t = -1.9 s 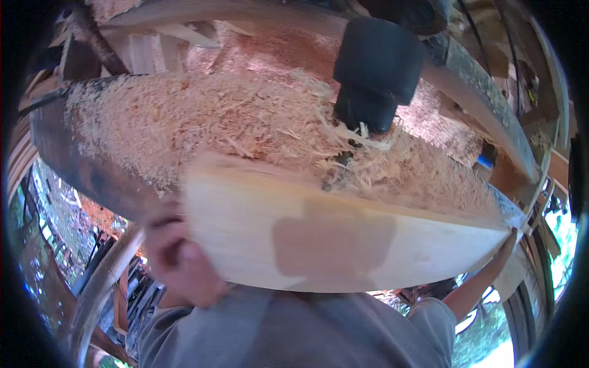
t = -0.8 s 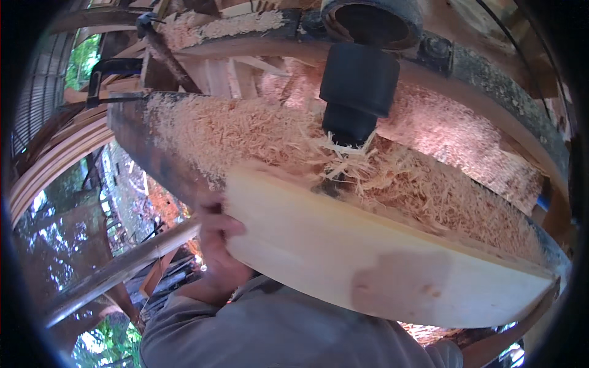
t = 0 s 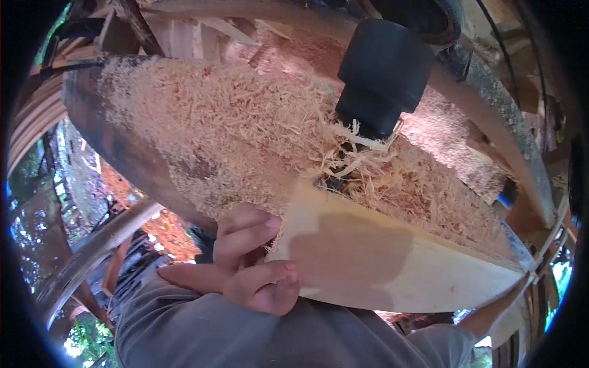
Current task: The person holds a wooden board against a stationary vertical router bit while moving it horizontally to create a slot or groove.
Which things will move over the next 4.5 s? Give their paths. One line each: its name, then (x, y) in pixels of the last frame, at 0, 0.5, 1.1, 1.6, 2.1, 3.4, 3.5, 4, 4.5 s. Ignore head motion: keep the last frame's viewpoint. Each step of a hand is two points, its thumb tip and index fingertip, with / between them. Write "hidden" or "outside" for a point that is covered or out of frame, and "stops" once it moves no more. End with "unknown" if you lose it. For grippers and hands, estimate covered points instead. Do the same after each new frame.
wide pale wooden board: (410, 267) (349, 232) (309, 200) (264, 210) (268, 206) (227, 169) (283, 115) (179, 134) (95, 153)
left hand: (297, 270)/(287, 258) (143, 197)/(139, 180) (101, 149)/(103, 139) (77, 113)/(80, 112) (74, 99)/(80, 97) (117, 171)/(100, 170) (133, 181)/(110, 174) (142, 180)/(121, 163) (145, 218)/(127, 196)
right hand: (528, 255)/(524, 256) (527, 260)/(521, 257) (520, 271)/(518, 269) (504, 282)/(500, 276) (485, 291)/(491, 289) (470, 277)/(470, 276) (460, 277)/(461, 275) (407, 288)/(410, 287) (236, 266)/(246, 259)

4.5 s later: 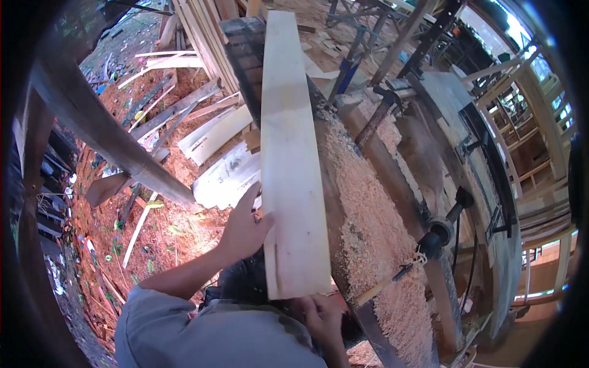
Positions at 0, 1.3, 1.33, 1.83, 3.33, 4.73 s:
wide pale wooden board: (291, 138) (267, 60) (267, 60) (292, 51) hidden hidden
thick wooden plank with a knot and pencil lines: (223, 171) (223, 171) (223, 171) (223, 171) (223, 171) (208, 188)
left hand: (274, 217)/(261, 184) (233, 95)/(227, 91) (236, 86)/(230, 84) (287, 43)/(278, 42) (227, 194)/(209, 166) (224, 232)/(213, 235)
right hand: (304, 297)/(300, 298) (315, 279)/(316, 273) (316, 279)/(317, 273) (318, 280)/(319, 274) (330, 285)/(329, 282) (326, 279)/(326, 272)

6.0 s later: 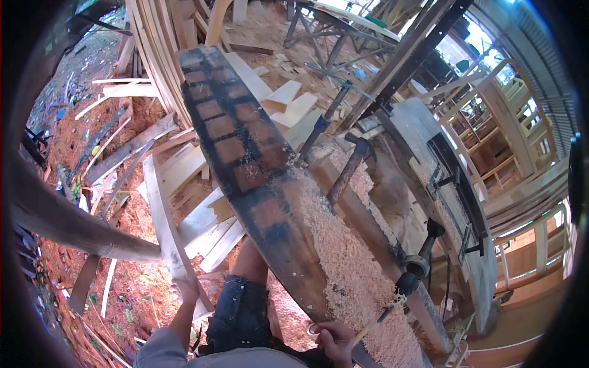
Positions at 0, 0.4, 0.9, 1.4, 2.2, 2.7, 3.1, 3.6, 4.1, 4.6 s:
thick wooden plank with a knot and pencil lines: (168, 235) (162, 219) (162, 219) (162, 219) (181, 256) (230, 316) (221, 312) (267, 333) (322, 332) (326, 319)
left hand: (194, 276)/(171, 281) (195, 216)/(182, 210) (226, 191)/(221, 186) (198, 218)/(193, 213) (181, 264)/(201, 264) (208, 298)/(230, 312) (174, 263)/(193, 260) (191, 274)/(210, 260) (268, 274)/(269, 272) (286, 284)/(277, 271)
right hand: (321, 331)/(319, 325) (310, 324)/(310, 318) (266, 276)/(265, 251) (268, 272)/(267, 246) (246, 305)/(255, 294) (275, 350)/(286, 333) outside/(310, 350) outside/(373, 367) outside outside

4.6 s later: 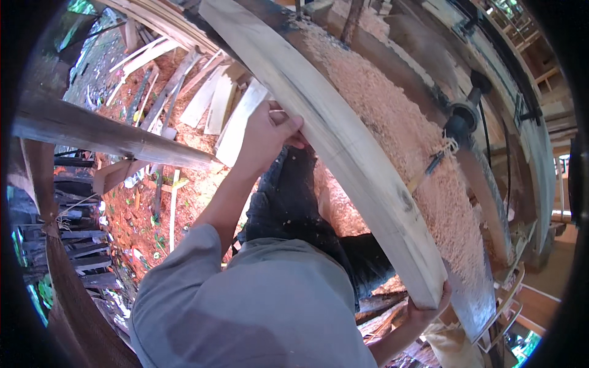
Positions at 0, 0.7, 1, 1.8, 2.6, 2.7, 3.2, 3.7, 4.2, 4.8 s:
thick wooden plank with a knot and pencil lines: (348, 152) (403, 153) (426, 166) (430, 195) (425, 182) (425, 183) (424, 184) (422, 176) (390, 144) (395, 161)
left hand: (299, 115)/(291, 108) (331, 116)/(331, 76) (345, 134)/(353, 78) (315, 54)/(319, 49) (325, 54)/(326, 52) (324, 53)/(325, 51) (322, 53)/(325, 51) (325, 56)/(326, 52) (333, 63)/(333, 58) (293, 91)/(300, 73)
right hand: (449, 284)/(439, 271) (462, 279)/(443, 261) (459, 300)/(449, 281) (454, 295)/(449, 260) (459, 287)/(453, 259) (460, 285)/(453, 257) (460, 286)/(454, 257) (459, 287)/(456, 263) (459, 290)/(456, 269) (435, 309)/(443, 283)

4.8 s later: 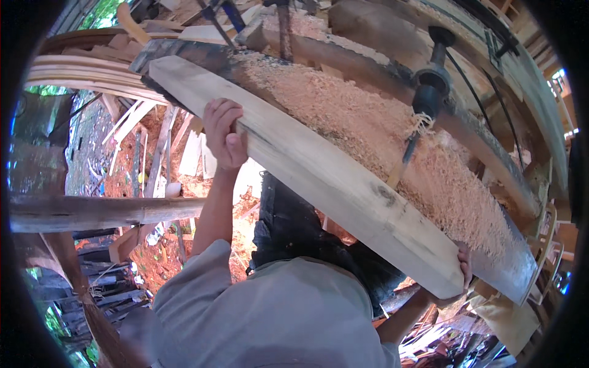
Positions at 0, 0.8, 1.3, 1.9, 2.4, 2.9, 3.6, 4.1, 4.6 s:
thick wooden plank with a knot and pencil lines: (322, 179) (356, 172) (372, 160) (374, 152) (378, 149) (383, 145) (381, 146) (378, 145) (380, 140)
left hand: (234, 133)/(239, 111) (254, 89)/(258, 85) (261, 113)/(241, 85) (271, 120)/(261, 87) (243, 114)/(236, 82) (264, 109)/(259, 74) (241, 107)/(238, 77) (239, 106)/(222, 77) (255, 108)/(257, 74)
right hand: (461, 293)/(462, 265) (482, 283)/(469, 245) (491, 283)/(481, 236) (493, 274)/(479, 229) (491, 271)/(479, 225) (491, 271)/(478, 227) (493, 260)/(479, 222) (493, 255)/(480, 219) (494, 254)/(482, 219)

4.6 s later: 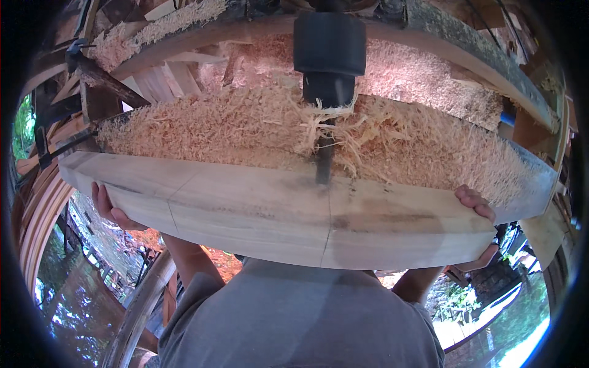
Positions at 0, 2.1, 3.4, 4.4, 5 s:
thick wooden plank with a knot and pencil lines: (256, 212) (254, 214) (249, 198) (266, 232) (268, 227)
left hand: (138, 223)/(109, 201) (115, 207)/(114, 167) (118, 211)/(113, 160) (136, 251)/(116, 212) (188, 228)/(173, 215)
right hand: (492, 252)/(480, 208) (486, 251)/(473, 210) (503, 231)/(485, 184) (490, 271)/(477, 223) (491, 266)/(480, 220)

